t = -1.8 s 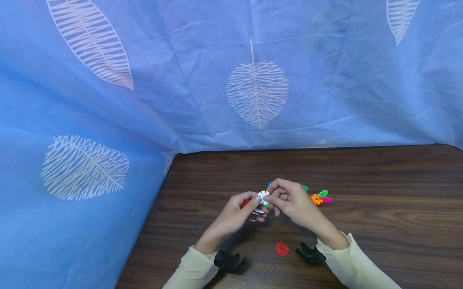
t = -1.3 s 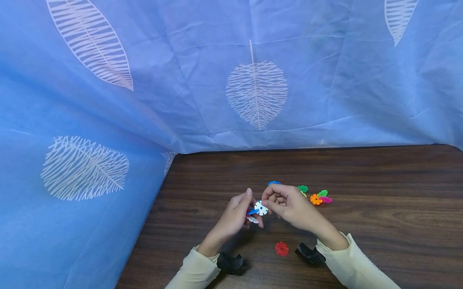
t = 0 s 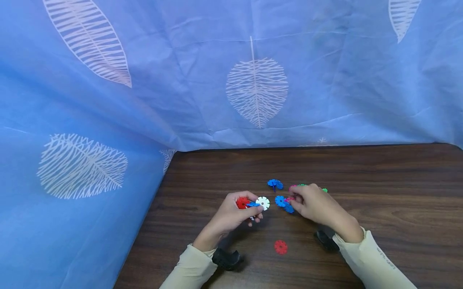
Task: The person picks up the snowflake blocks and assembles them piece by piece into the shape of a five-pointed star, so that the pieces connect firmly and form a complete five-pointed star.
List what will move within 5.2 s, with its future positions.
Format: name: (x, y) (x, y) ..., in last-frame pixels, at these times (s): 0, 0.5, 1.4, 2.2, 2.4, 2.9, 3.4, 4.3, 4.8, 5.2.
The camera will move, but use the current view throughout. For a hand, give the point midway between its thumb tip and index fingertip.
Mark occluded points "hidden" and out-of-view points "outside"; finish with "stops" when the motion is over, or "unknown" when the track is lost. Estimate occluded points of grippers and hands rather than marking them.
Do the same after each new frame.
snowflake block star assembly, begun with red, white and blue discs: (252, 205) (254, 206) (253, 205) (257, 209) (258, 214) (252, 218) (255, 215) (251, 208) stops
blue and pink three-disc snowflake unit: (285, 204) (272, 188) (271, 189) (265, 188) (260, 191) (253, 196) (252, 195) (247, 191) stops
left hand: (267, 207) (269, 208) (268, 208) (270, 203) (270, 200) (269, 201) (265, 200) (260, 192) (259, 192) (262, 196)
right hand: (295, 203) (285, 196) (279, 195) (275, 194) (270, 195) (271, 198) (268, 204) (271, 198) stops

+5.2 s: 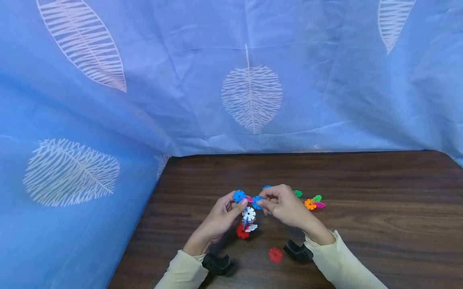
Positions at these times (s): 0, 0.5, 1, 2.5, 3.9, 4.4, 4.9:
snowflake block star assembly, begun with red, white and blue discs: (247, 215) (252, 222) (249, 225) (252, 225) (256, 229) (249, 231) (251, 230)
blue and pink three-disc snowflake unit: (242, 198) (240, 209) (237, 211) (239, 213) (246, 225) (238, 229) (239, 227)
single blue snowflake disc: (258, 202) (255, 205) (251, 207) (253, 206) (255, 213) (247, 217) (248, 215)
blue and navy three-disc snowflake unit: (267, 187) (267, 187) (267, 187) (259, 192) (254, 196) (246, 199) (248, 197)
left hand: (256, 202) (256, 209) (257, 214) (259, 213) (262, 208) (258, 206) (259, 204)
right hand: (263, 206) (261, 205) (282, 181) (272, 202) (265, 202) (264, 198) (272, 207)

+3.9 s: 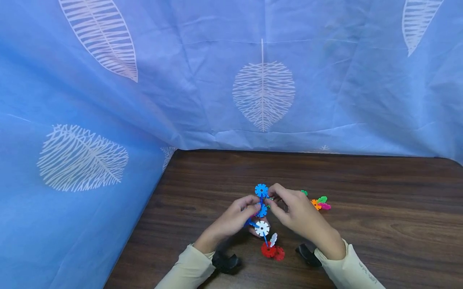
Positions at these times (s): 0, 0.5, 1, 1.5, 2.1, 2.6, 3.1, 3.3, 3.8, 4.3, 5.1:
snowflake block star assembly, begun with red, white and blue discs: (261, 226) (254, 229) (256, 227) (255, 223) (257, 223) (258, 224) (261, 223) (261, 224) (260, 225) (259, 224) (255, 219)
single blue snowflake disc: (261, 210) (253, 214) (254, 212) (252, 209) (253, 209) (256, 211) hidden hidden hidden hidden hidden
blue and navy three-disc snowflake unit: (261, 193) (253, 196) (254, 194) (250, 191) (252, 192) (253, 192) (250, 196) (248, 197) (249, 198) (249, 199) (243, 196)
single light green snowflake disc: (269, 203) (269, 203) (272, 206) (265, 204) (265, 203) (265, 204) (265, 200) (264, 202) (265, 204) (264, 205) (258, 198)
orange, pink and green three-disc snowflake unit: (321, 204) (321, 204) (321, 204) (321, 204) (321, 204) (321, 204) (321, 204) (321, 204) (321, 204) (304, 185) (272, 190)
left hand: (268, 206) (265, 204) (266, 202) (263, 195) (265, 195) (267, 196) (267, 205) (268, 209) (268, 213) (267, 209) (264, 202)
right hand: (272, 201) (270, 196) (277, 206) (270, 208) (270, 206) (271, 206) (272, 202) (275, 196) (332, 199) (316, 193) (282, 199)

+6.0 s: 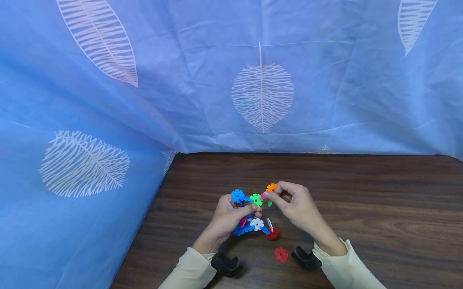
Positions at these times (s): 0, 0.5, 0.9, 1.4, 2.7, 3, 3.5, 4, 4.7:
blue and pink three-disc snowflake unit: (241, 228) (242, 229) (250, 229) (259, 237) (259, 234) (260, 233) (264, 232) (264, 233) (270, 232)
single blue snowflake disc: hidden hidden (251, 211) (256, 220) (251, 217) (252, 218) (255, 217) (254, 218) (258, 220)
blue and navy three-disc snowflake unit: (239, 198) (242, 200) (239, 198) (245, 214) (241, 215) (242, 215) (244, 215) (243, 217) (246, 221)
orange, pink and green three-disc snowflake unit: (269, 193) (270, 195) (268, 185) (261, 189) (250, 187) (251, 187) (252, 187) (249, 189) (250, 192)
single red snowflake disc: (281, 254) (281, 254) (281, 254) (281, 254) (291, 196) (268, 198) stops
left hand: (263, 205) (265, 207) (262, 196) (264, 197) (258, 192) stops
right hand: (274, 198) (276, 201) (276, 197) (272, 201) (297, 202) (276, 200) (275, 202) (271, 203) (270, 203)

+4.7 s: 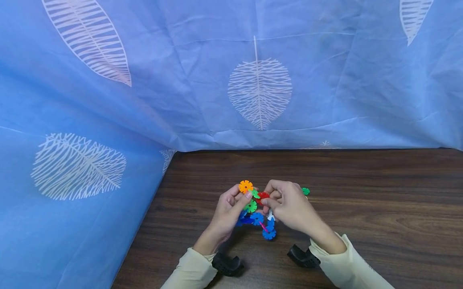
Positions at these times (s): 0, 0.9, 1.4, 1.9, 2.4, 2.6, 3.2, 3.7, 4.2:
snowflake block star assembly, begun with red, white and blue discs: (259, 216) (262, 216) (263, 218) (262, 217) (260, 214) (259, 212) (257, 210) (256, 209) (253, 204)
blue and pink three-disc snowflake unit: (268, 231) (271, 238) (272, 241) (271, 240) (269, 234) (268, 232) (270, 229) (272, 229) (271, 223)
blue and navy three-disc snowflake unit: (245, 220) (242, 228) (242, 230) (244, 230) (244, 228) (243, 227) (241, 225) (241, 227) (239, 223)
single light green snowflake disc: (251, 206) (247, 208) (248, 210) (246, 208) stops
orange, pink and green three-disc snowflake unit: (248, 190) (244, 192) (245, 193) (245, 193) (242, 192) (240, 191) (237, 190) (236, 192) (231, 188)
single red snowflake disc: (263, 197) (260, 199) (261, 201) (261, 200) (258, 197) (256, 195) (255, 193) (253, 193) (249, 188)
pink, yellow and green three-disc snowflake unit: (305, 192) (305, 192) (299, 195) (270, 181) (266, 184) (266, 184) (265, 185) (263, 186) (260, 181)
left hand: (257, 190) (263, 197) (264, 198) (265, 198) (262, 196) (260, 194) (259, 192) (258, 191) (253, 186)
right hand: (268, 201) (309, 173) (313, 191) (288, 189) (282, 193) (281, 193) (275, 192) (272, 193) unknown

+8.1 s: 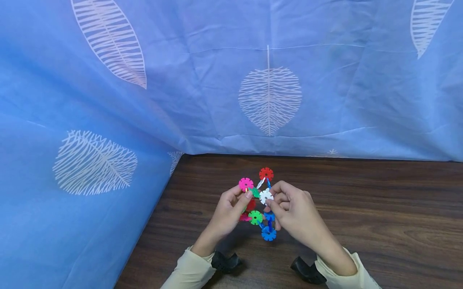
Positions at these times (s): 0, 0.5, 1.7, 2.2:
snowflake block star assembly, begun with red, white and blue discs: (260, 206) (259, 209) (269, 212) (272, 219)
single blue snowflake disc: (270, 216) (268, 218) (276, 221) (279, 228)
blue and navy three-disc snowflake unit: (268, 231) (269, 233) (275, 240) (276, 247)
single light green snowflake disc: (255, 218) (256, 220) (260, 225) (263, 231)
orange, pink and green three-disc snowflake unit: (245, 218) (245, 221) (250, 226) (252, 231)
single red snowflake disc: (251, 205) (251, 207) (255, 212) (259, 217)
pink, yellow and green three-disc snowflake unit: (249, 188) (245, 189) (249, 193) (255, 197)
single white snowflake disc: (265, 197) (263, 200) (266, 203) (271, 208)
left hand: (259, 193) (260, 194) (266, 198) (270, 206)
right hand: (273, 202) (268, 204) (284, 191) (274, 193)

